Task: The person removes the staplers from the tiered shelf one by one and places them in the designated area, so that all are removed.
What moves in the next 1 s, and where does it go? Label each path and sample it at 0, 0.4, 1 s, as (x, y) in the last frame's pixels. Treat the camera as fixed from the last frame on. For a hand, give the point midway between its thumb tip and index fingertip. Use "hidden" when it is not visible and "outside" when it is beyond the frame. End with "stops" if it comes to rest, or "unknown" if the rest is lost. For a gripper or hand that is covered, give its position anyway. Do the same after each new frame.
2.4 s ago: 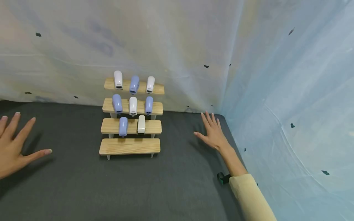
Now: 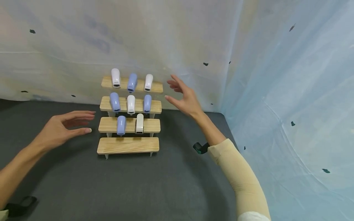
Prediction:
left hand: (88, 124) (96, 125) (100, 126)
right hand: (165, 86) (159, 84) (149, 81)

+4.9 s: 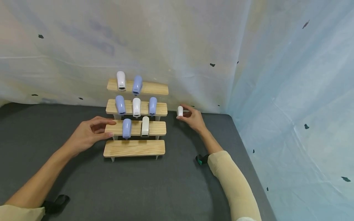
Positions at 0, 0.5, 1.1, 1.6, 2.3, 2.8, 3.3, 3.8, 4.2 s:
right hand: (176, 111) (175, 113) (175, 114) (176, 113) (179, 108) (177, 102) (173, 96) (159, 90) (150, 87)

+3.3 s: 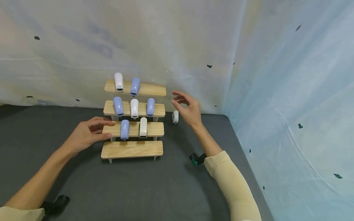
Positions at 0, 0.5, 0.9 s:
right hand: (171, 97) (157, 91) (148, 88)

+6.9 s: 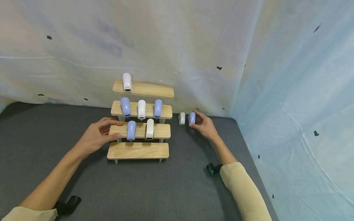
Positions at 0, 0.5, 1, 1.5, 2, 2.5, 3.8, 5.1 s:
right hand: (189, 118) (189, 118) (188, 118) (188, 118) (189, 117) (193, 114) (170, 93) (134, 82)

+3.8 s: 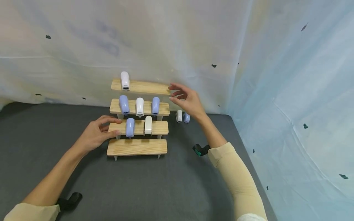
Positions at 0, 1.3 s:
right hand: (168, 91) (132, 81)

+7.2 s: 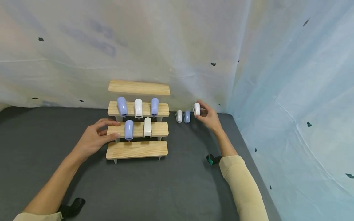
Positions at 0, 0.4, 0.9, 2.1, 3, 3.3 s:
white mini stapler: (197, 109) (196, 114) (195, 116) stops
right hand: (194, 108) (193, 113) (193, 116) (195, 113) (186, 107) (181, 108)

